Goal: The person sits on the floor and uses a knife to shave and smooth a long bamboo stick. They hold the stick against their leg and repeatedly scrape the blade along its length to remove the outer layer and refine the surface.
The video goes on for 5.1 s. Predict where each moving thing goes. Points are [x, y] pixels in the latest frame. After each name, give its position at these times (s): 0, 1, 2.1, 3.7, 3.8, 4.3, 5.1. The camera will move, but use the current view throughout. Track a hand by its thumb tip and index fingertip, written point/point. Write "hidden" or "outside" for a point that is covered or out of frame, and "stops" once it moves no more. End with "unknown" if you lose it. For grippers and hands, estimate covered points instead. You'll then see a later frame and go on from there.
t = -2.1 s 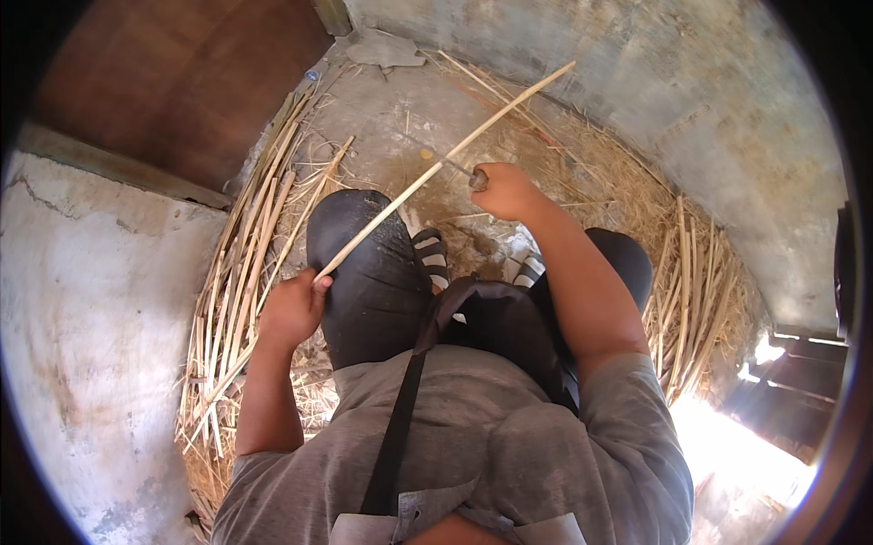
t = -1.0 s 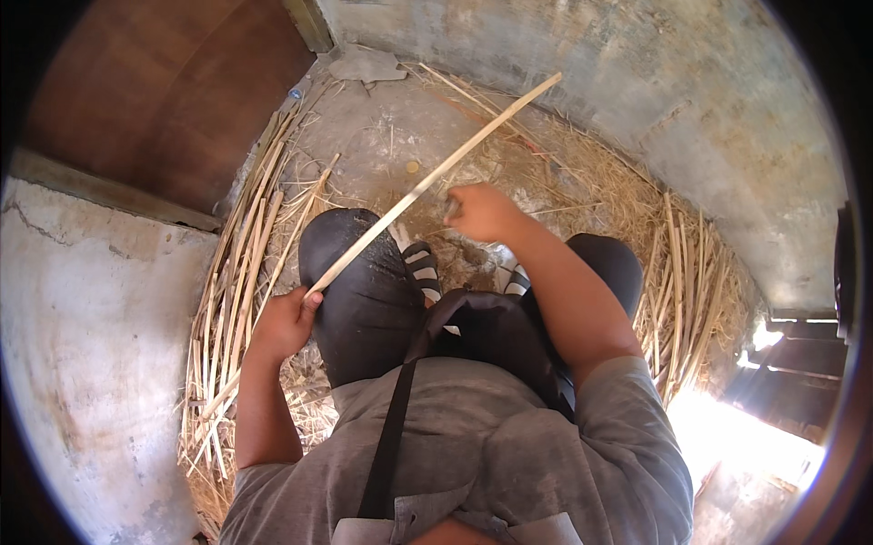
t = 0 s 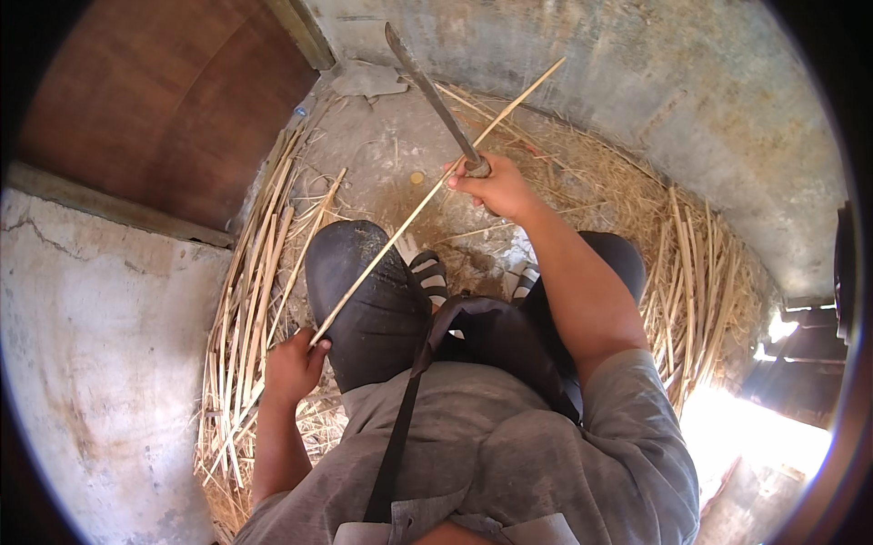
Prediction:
long-bladed knife: [443, 113] [427, 196] [422, 199] [390, 237] [417, 211] [444, 188] [382, 242]
left hand: [325, 340]/[311, 340] [332, 320]/[322, 332] [329, 315]/[323, 333] [325, 312]/[317, 330] [326, 312]/[317, 330] [329, 315]/[316, 330] [335, 313]/[319, 325]
right hand: [449, 180]/[461, 179] [450, 227]/[452, 212] [457, 224]/[461, 207] [452, 240]/[447, 221] [456, 233]/[454, 214] [478, 218]/[473, 205] [455, 242]/[453, 230]

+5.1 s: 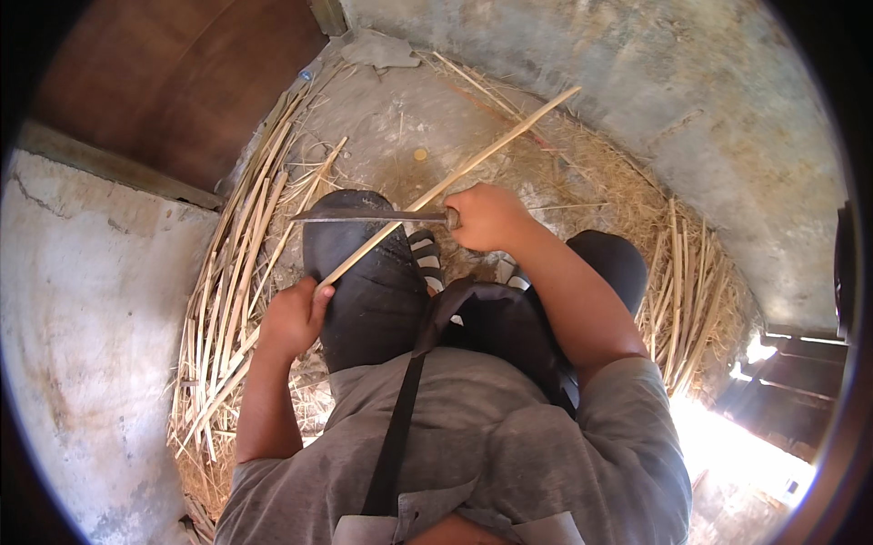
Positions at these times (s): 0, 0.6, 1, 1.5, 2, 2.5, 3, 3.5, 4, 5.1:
long bamboo strip: [391, 225] [389, 214] [382, 211] [379, 207] [383, 209] [384, 210] [380, 208] [378, 205] [379, 214] [381, 215]
long-bladed knife: [386, 217] [391, 193] [394, 180] [382, 183] [366, 218] [409, 191] [419, 164] [395, 168] [422, 168] [392, 203]
right hand: [462, 225]/[461, 213] [461, 217]/[456, 206] [465, 209]/[462, 199] [452, 217]/[447, 203] [449, 221]/[445, 207] [456, 216]/[454, 200] [464, 211]/[464, 195] [455, 207]/[461, 189] [463, 202]/[465, 188] [452, 218]/[455, 201]

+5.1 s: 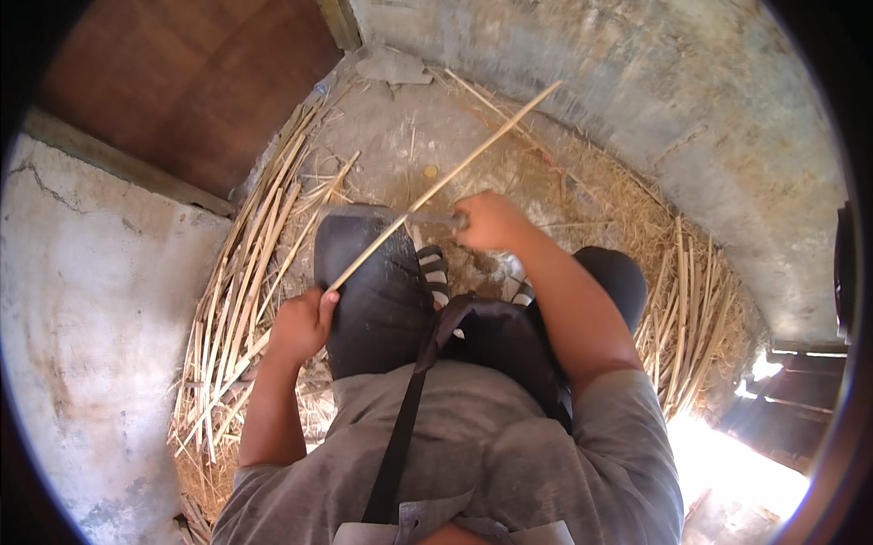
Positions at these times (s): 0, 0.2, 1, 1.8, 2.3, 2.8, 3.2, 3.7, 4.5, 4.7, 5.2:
long-bladed knife: [402, 217] [440, 183] [423, 175] [402, 194] [443, 190] [445, 185] [435, 194] [455, 179] [479, 155] [443, 203] [408, 203]
right hand: [460, 233]/[464, 216] [471, 221]/[474, 205] [463, 224]/[480, 202] [464, 221]/[464, 202] [472, 220]/[474, 205] [482, 212]/[485, 197] [471, 217]/[475, 200] [473, 212]/[486, 194] [494, 206]/[504, 194] [478, 228]/[482, 204] [473, 230]/[473, 209]

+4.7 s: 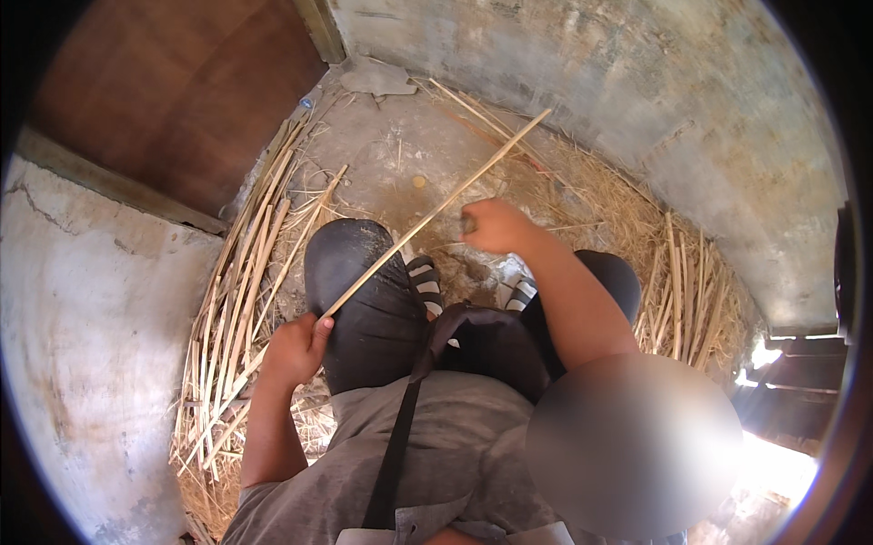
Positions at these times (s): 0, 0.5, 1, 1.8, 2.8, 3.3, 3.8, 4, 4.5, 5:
long-bladed knife: [432, 215] [398, 216] [406, 217] [424, 189] [441, 209] [463, 175] [469, 168] [403, 211] [387, 224] [387, 231]
right hand: [468, 238]/[472, 214] [463, 241]/[463, 220] [469, 238]/[469, 220] [477, 223]/[480, 209] [472, 232]/[473, 211] [479, 217]/[486, 201] [491, 208]/[492, 192] [470, 229]/[470, 211] [462, 236]/[459, 219] [458, 242]/[457, 223]

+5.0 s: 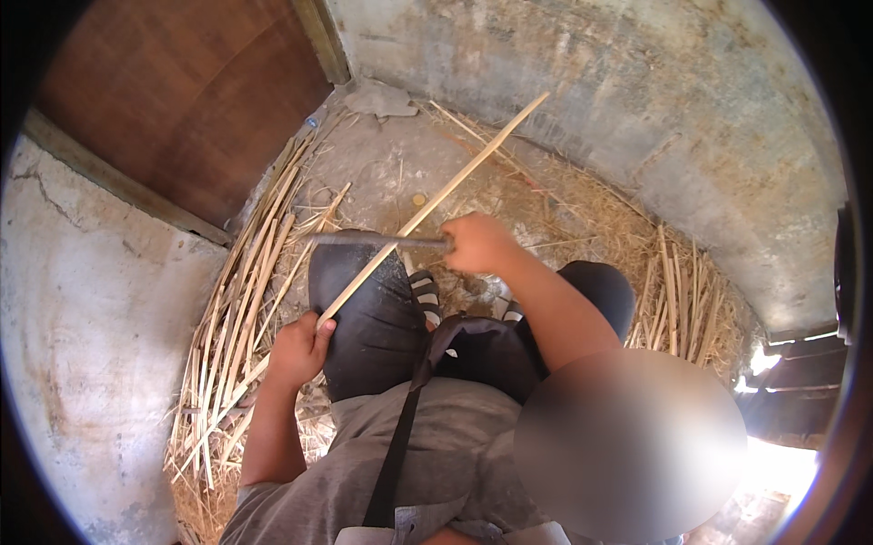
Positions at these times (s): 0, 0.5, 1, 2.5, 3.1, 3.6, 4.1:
long-bladed knife: [389, 241] [419, 218] [443, 197] [395, 230] [450, 205] [441, 221] [463, 205]
right hand: [455, 251]/[454, 234] [460, 244]/[458, 227] [470, 226]/[471, 216] [445, 247]/[454, 231] [471, 229]/[477, 213] [466, 244]/[468, 228] [483, 230]/[484, 220]

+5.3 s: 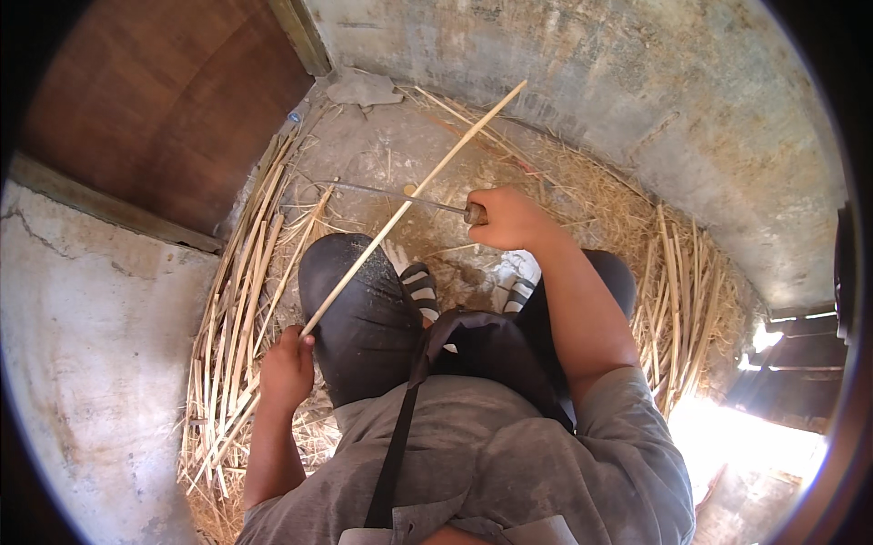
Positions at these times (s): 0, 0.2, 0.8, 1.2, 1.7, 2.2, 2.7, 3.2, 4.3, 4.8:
long-bladed knife: [412, 199] [392, 215] [386, 227] [382, 237] [379, 245] [402, 236] [400, 229] [436, 187] [437, 186] [400, 193]
right hand: [478, 231]/[480, 215] [464, 242]/[465, 226] [453, 247]/[459, 231] [448, 249]/[451, 228] [446, 254]/[445, 231] [452, 246]/[449, 226] [448, 248]/[443, 230] [466, 225]/[463, 212] [461, 219]/[466, 205] [449, 226]/[460, 204]

